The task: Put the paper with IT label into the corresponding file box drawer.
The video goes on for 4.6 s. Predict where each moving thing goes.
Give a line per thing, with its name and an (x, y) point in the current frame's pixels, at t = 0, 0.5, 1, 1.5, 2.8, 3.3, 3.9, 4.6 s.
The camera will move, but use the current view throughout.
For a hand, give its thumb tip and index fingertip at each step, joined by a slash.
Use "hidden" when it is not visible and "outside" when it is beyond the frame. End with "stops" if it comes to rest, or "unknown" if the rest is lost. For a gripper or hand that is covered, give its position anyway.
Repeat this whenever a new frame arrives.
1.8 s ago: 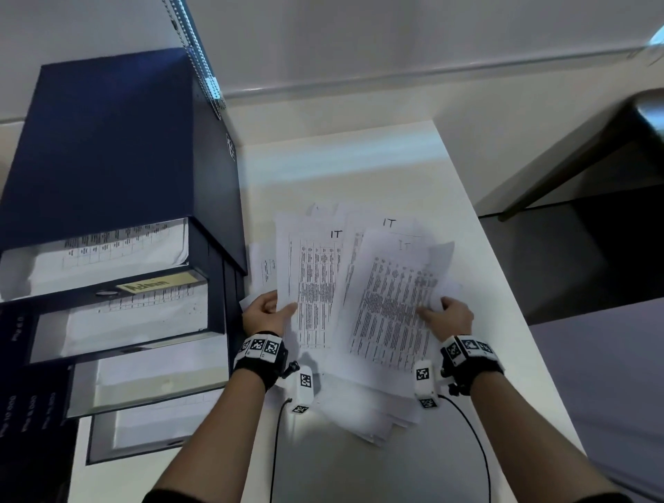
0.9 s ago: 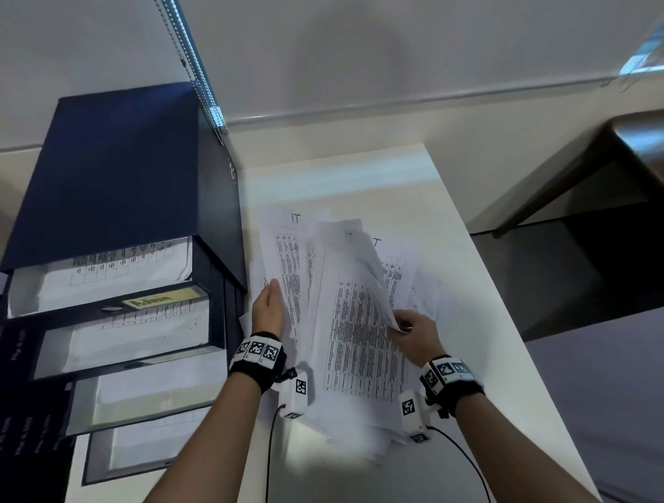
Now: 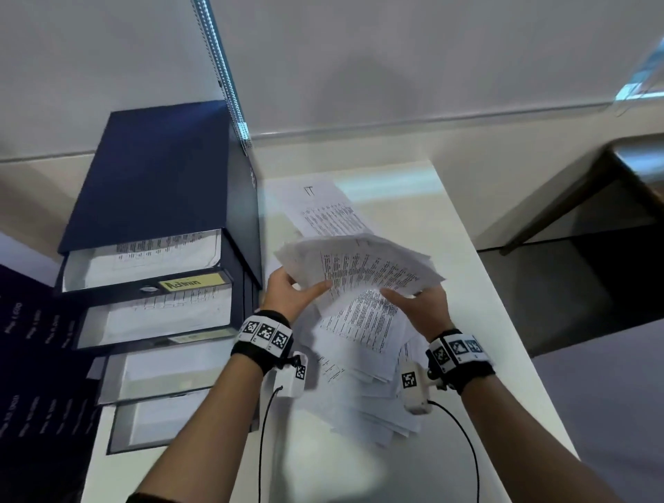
thick stack of IT-labelled papers: (358, 275) (369, 300) (370, 289) (365, 279) (148, 401) (158, 492) (196, 445) (207, 406)
left hand: (331, 282)/(316, 276) (335, 306)/(323, 287) (331, 329)/(324, 308) (331, 291)/(302, 254) (23, 438)/outside outside/(44, 488) (105, 502)/(101, 459) (130, 433)/(127, 419)
right hand: (383, 291)/(396, 272) (387, 306)/(390, 297) (387, 324)/(399, 286) (389, 300)/(395, 281) (120, 415)/(140, 357) outside (198, 452)/(227, 435) (223, 433)/(224, 435)

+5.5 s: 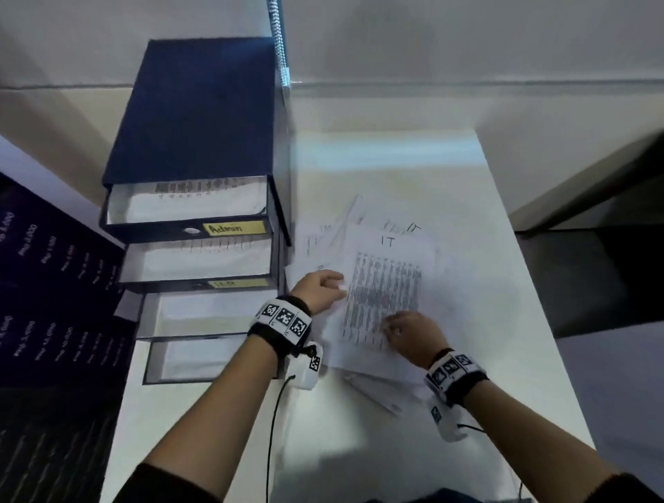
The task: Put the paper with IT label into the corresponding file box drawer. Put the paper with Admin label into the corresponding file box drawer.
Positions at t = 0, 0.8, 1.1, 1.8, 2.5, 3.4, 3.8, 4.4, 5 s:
thin bunch of IT-labelled papers: (382, 299) (424, 314) (446, 308) (433, 301) (436, 251) (292, 264) (121, 466) (198, 394) (226, 366)
left hand: (343, 294)/(342, 281) (389, 291)/(377, 276) (370, 268)/(364, 269) (397, 274)/(396, 249) (399, 249)/(393, 242) (219, 235)/(195, 198) (11, 395)/(21, 345) (134, 430)/(139, 406) (194, 375)/(199, 369)
right hand: (386, 324)/(388, 334) (443, 317)/(452, 330) (473, 317)/(480, 333) (447, 320)/(467, 313) (452, 272)/(467, 254) (348, 256)/(385, 182) (184, 438)/(162, 418) (264, 371)/(253, 357) (320, 347)/(304, 355)

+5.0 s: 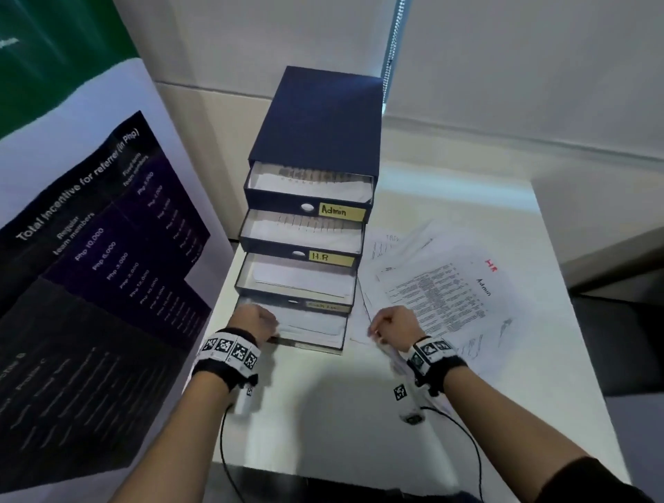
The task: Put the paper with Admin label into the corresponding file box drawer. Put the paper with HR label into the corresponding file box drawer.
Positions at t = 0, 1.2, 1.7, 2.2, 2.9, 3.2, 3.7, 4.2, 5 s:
Admin-labelled papers: (441, 297) (461, 319) (432, 268) (316, 251) (324, 181) (329, 185) (309, 184) stops
papers with red HR label: (483, 270) (483, 270) (483, 270) (483, 270) (483, 270) (483, 270) (437, 322) (451, 314) (483, 278)
left hand: (275, 329)/(278, 326) (449, 306)/(440, 300) (408, 238)/(380, 198) (245, 213)/(260, 192) (310, 176)/(312, 177) (340, 179)/(338, 193) (411, 295)/(398, 280) (423, 277)/(416, 271) (462, 247)/(451, 264)
right hand: (386, 330)/(372, 332) (489, 328)/(497, 320) (467, 261)/(484, 230) (357, 213)/(346, 205) (350, 186)/(346, 182) (434, 228)/(427, 224) (457, 319)/(470, 303) (474, 309)/(481, 321) (505, 285)/(507, 283)

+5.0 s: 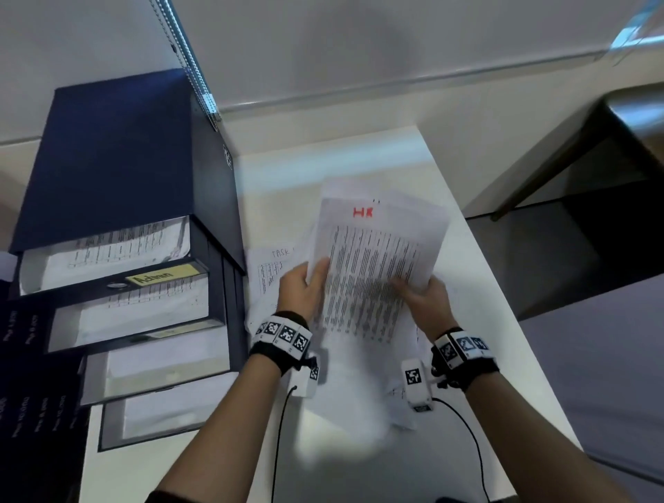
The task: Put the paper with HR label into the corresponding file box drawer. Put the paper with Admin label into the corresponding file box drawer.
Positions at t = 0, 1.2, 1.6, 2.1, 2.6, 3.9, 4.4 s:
papers with red HR label: (368, 280) (164, 364) (99, 433) (80, 374) (113, 321) (138, 311) (138, 311)
Admin-labelled paper sheet: hidden hidden (328, 291) (328, 291) (328, 291) (347, 325) (214, 312)
left hand: (328, 259)/(325, 281) (98, 350)/(84, 321) outside (41, 367)/(38, 348) (144, 327)/(159, 327) (323, 298)/(322, 295) (121, 302)/(109, 268)
right hand: (393, 279)/(398, 272) (225, 308)/(210, 278) (164, 366)/(155, 350) (173, 383)/(161, 367) (195, 286)/(188, 290) (369, 297)/(406, 272) (244, 291)/(235, 239)

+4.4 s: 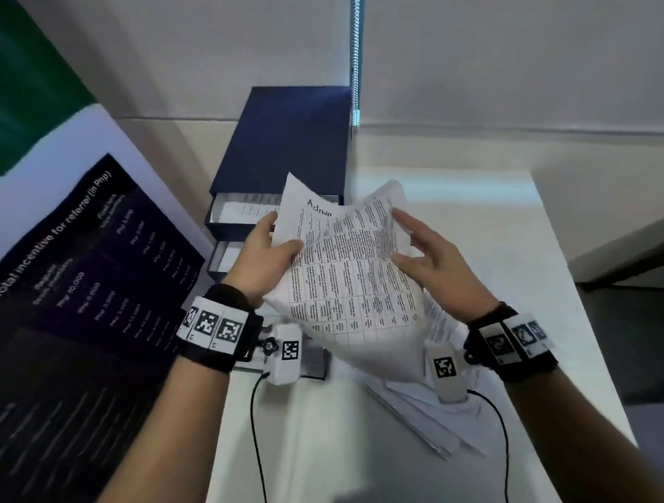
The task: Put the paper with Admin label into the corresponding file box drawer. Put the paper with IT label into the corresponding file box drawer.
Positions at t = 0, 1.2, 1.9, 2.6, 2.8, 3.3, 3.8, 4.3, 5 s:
Admin-labelled paper sheet: (351, 272) (280, 211) (298, 211) (276, 210) stops
stack of IT-labelled papers: (447, 258) (447, 258) (417, 309) (414, 326) (420, 342) (441, 350) (448, 348) (430, 349) (418, 331)
left hand: (298, 241)/(294, 214) (249, 217)/(253, 210) (300, 206)/(305, 206) (389, 299)/(385, 297) (399, 322)/(385, 308) (418, 303)/(410, 309) (390, 290)/(380, 291) (415, 283)/(383, 266) (394, 273)/(384, 279)
right hand: (394, 257)/(395, 215) (308, 206)/(308, 200) (404, 318)/(412, 298) (439, 324)/(457, 317) (451, 336)/(464, 344) (470, 340)/(478, 332) (492, 334)/(491, 329) (465, 330)/(476, 317) (458, 314)/(458, 309)

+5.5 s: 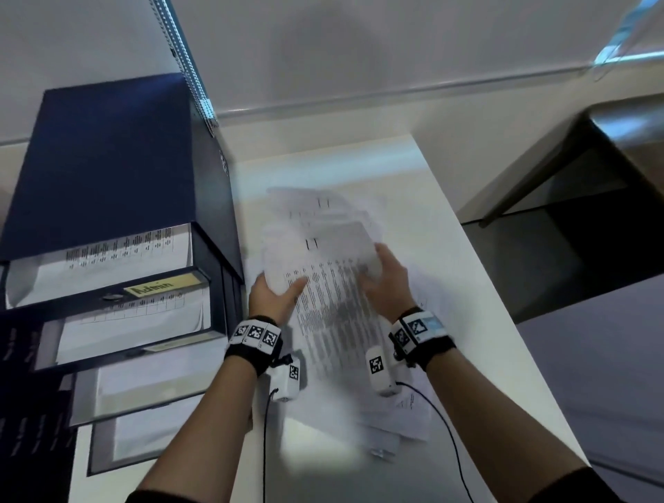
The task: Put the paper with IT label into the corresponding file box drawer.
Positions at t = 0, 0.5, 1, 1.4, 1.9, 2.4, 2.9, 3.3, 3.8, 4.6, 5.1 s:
stack of IT-labelled papers: (330, 306) (359, 246) (356, 246) (354, 257) (284, 305) (132, 496) (174, 486) (159, 470) (167, 443) (189, 424) (168, 427)
left hand: (308, 276)/(274, 269) (320, 245)/(316, 235) (325, 242)/(299, 223) (318, 248)/(294, 238) (190, 264)/(169, 235) outside outside/(67, 484) (82, 484)/(80, 464) (99, 474)/(91, 454) (168, 443)/(167, 443) (315, 345)/(307, 330)
right hand: (359, 266)/(363, 247) (387, 259)/(387, 262) (394, 265)/(394, 252) (389, 280)/(394, 256) (342, 267)/(352, 226) (163, 459)/(144, 433) (213, 440)/(206, 422) (219, 455)/(205, 442) (219, 451)/(215, 443) (273, 414)/(265, 416) (383, 342)/(421, 320)

